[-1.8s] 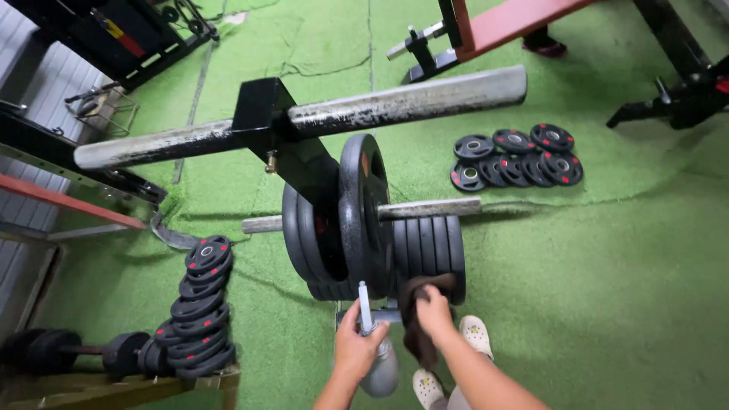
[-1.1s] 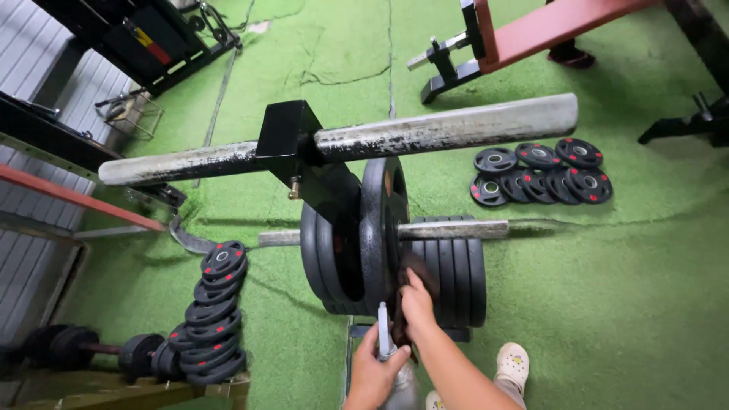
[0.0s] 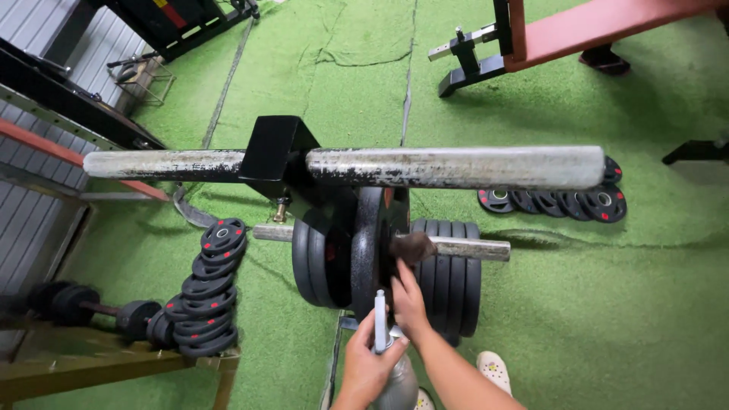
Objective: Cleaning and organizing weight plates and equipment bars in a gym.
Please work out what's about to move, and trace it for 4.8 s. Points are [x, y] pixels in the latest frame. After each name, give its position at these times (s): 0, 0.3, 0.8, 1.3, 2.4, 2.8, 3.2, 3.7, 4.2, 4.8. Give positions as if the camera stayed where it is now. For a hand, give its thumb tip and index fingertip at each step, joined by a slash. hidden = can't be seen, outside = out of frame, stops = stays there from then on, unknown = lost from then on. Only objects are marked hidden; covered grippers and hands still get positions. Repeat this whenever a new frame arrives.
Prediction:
translucent spray bottle: [393, 364] [400, 369] [407, 390] [427, 389] [375, 377] [373, 342] [411, 289] [430, 256] hidden hidden
dark brown cloth: [410, 249] [396, 145] [408, 259] [385, 255] [351, 277] [354, 237] [397, 147] [370, 165] [386, 146] [402, 163]
large black weight plate: [377, 245] [377, 245] [377, 245] [377, 245] [377, 245] [377, 245] [377, 245] [370, 236] [382, 211] [388, 221]
left hand: [404, 341]/[385, 307] [408, 341]/[382, 312] [409, 357]/[379, 333] [425, 356]/[392, 335] [375, 351]/[343, 321] [375, 316]/[339, 288] [401, 265]/[362, 252] [416, 239]/[374, 226] [421, 223]/[387, 218] [420, 226]/[388, 224]
right hand: [393, 274]/[397, 253] [387, 198]/[385, 183] [403, 297]/[397, 269] [383, 288]/[371, 270] [366, 297]/[357, 293] [379, 228]/[364, 222] [411, 147]/[396, 135] [371, 199]/[352, 184] [385, 173]/[363, 160] [399, 177]/[390, 162]

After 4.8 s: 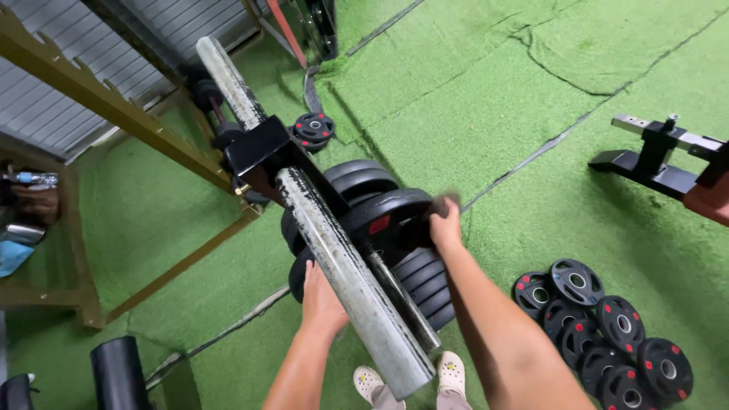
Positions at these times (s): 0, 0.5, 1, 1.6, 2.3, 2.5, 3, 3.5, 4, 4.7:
translucent spray bottle: hidden [338, 320] [375, 314] [400, 310] [373, 293] [364, 277] [360, 275] [360, 272] [366, 275] [349, 265]
dark brown cloth: [444, 207] [393, 257] [419, 240] [421, 234] [425, 230] [403, 185] [428, 196] [396, 199] [424, 199] [378, 202]
left hand: [362, 278]/[346, 251] [360, 300]/[344, 268] [379, 298]/[364, 264] [412, 288]/[405, 252] [382, 282]/[373, 244] [365, 268]/[361, 237] [363, 276]/[352, 252] [368, 276]/[352, 243] [361, 266]/[354, 252] [349, 269]/[344, 255]
right hand: [430, 216]/[437, 197] [389, 274]/[394, 240] [411, 261]/[408, 243] [415, 242]/[412, 236] [431, 232]/[424, 206] [392, 237]/[387, 191] [434, 214]/[429, 187] [395, 224]/[388, 191] [428, 210]/[420, 181] [376, 243]/[360, 208]

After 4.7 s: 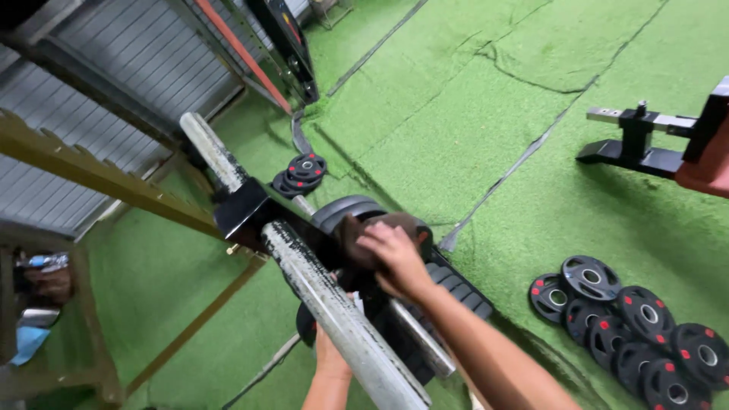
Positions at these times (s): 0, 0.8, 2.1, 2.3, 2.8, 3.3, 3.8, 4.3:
translucent spray bottle: [357, 303] [357, 312] [350, 354] [343, 359] [336, 359] [325, 353] [384, 316] [372, 322]
dark brown cloth: [376, 236] [385, 244] [377, 281] [407, 282] [365, 257] [426, 220] [406, 228] [401, 241]
left hand: [357, 306]/[351, 293] [345, 314]/[349, 305] [364, 331]/[345, 301] [357, 334]/[339, 305] [351, 337]/[339, 315] [336, 346]/[315, 319] [388, 306]/[376, 278] [371, 310]/[363, 288]
right hand: [380, 277]/[359, 244] [379, 273]/[362, 249] [372, 310]/[369, 289] [411, 279]/[410, 249] [374, 284]/[363, 267] [419, 239]/[412, 214] [402, 256]/[392, 232] [390, 270]/[375, 243]

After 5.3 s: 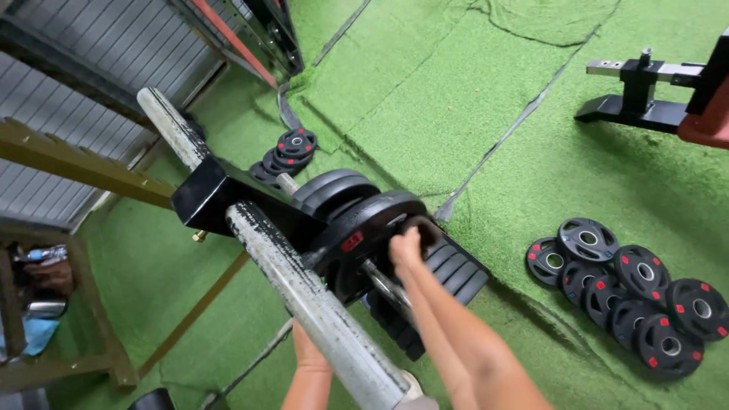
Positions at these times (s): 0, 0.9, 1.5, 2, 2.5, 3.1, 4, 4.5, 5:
translucent spray bottle: hidden [289, 369] [295, 383] [352, 344] [387, 289] [396, 296] [354, 271] [353, 278] [364, 287]
dark brown cloth: [419, 233] [353, 292] [371, 264] [385, 225] [421, 232] [415, 250] [376, 195] [384, 183] [415, 204]
left hand: [309, 304]/[318, 296] [296, 357]/[290, 320] [302, 369]/[298, 331] [355, 318]/[348, 288] [389, 262]/[377, 238] [394, 265]/[382, 245] [359, 265]/[339, 239] [356, 275]/[338, 251] [365, 279]/[344, 254]
right hand: [399, 236]/[403, 214] [333, 311]/[337, 285] [342, 274]/[359, 249] [381, 236]/[381, 218] [402, 246]/[402, 231] [419, 233]/[405, 227] [362, 220]/[334, 204] [378, 209]/[357, 184] [411, 209]/[406, 177]

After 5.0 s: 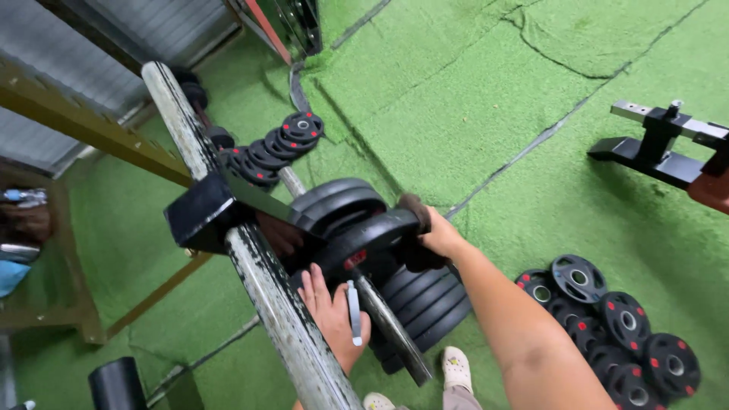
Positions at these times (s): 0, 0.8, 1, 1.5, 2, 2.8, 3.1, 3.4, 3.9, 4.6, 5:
translucent spray bottle: [357, 319] [337, 313] [346, 312] [345, 297] [355, 318] [361, 330] [331, 356] [328, 392] outside outside outside
dark brown cloth: [418, 231] [338, 235] [354, 234] [390, 225] [426, 215] [426, 239] [391, 258] [366, 298] [344, 307] [374, 343] [354, 303]
large black weight plate: [353, 262] [352, 259] [356, 261] [346, 262] [361, 259] [359, 259] [355, 257] [336, 267] stops
left hand: [358, 310]/[342, 282] [343, 316]/[328, 295] [346, 319]/[333, 302] [334, 303]/[320, 284] [361, 326]/[343, 299] [361, 330]/[350, 301] [345, 335]/[328, 298] [328, 367]/[325, 339] outside/[324, 380] [336, 406]/[335, 377] [336, 409]/[329, 376]
right hand: [413, 235]/[414, 202] [352, 269]/[331, 237] [369, 251]/[358, 227] [384, 248]/[379, 226] [417, 227]/[418, 200] [418, 236]/[418, 227] [384, 273]/[391, 245] [363, 319]/[366, 281] [348, 336]/[339, 310] [360, 360]/[377, 317] [337, 287]/[359, 266]

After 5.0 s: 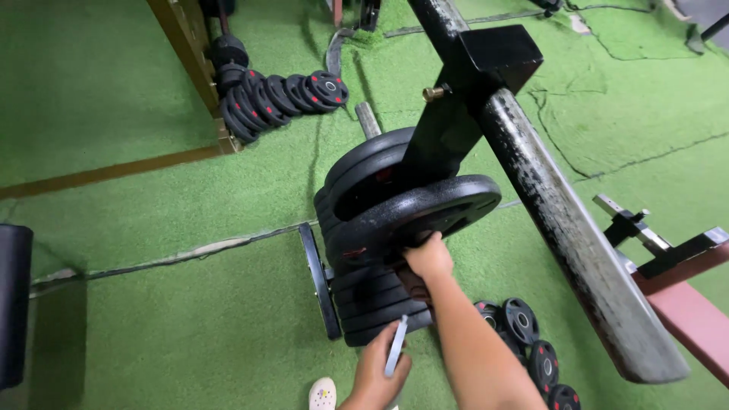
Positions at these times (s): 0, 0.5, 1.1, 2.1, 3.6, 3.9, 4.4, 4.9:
translucent spray bottle: [393, 362] [437, 392] [480, 400] [390, 264] [400, 330] [362, 203] [328, 133] [327, 159]
dark brown cloth: [415, 268] [461, 348] outside [595, 295] [547, 332] [509, 242] [468, 206] [443, 202]
left hand: [404, 354]/[399, 321] [449, 389]/[446, 348] [515, 352]/[511, 298] [438, 244]/[466, 211] [457, 314]/[495, 286] [413, 183]/[443, 166] [370, 122]/[395, 119] [370, 148]/[395, 142]
right hand: [407, 246]/[432, 237] [447, 331]/[450, 323] outside [570, 310]/[636, 262] [612, 362]/[622, 322] [563, 261]/[576, 231] [479, 194]/[492, 200] [459, 193]/[470, 188]

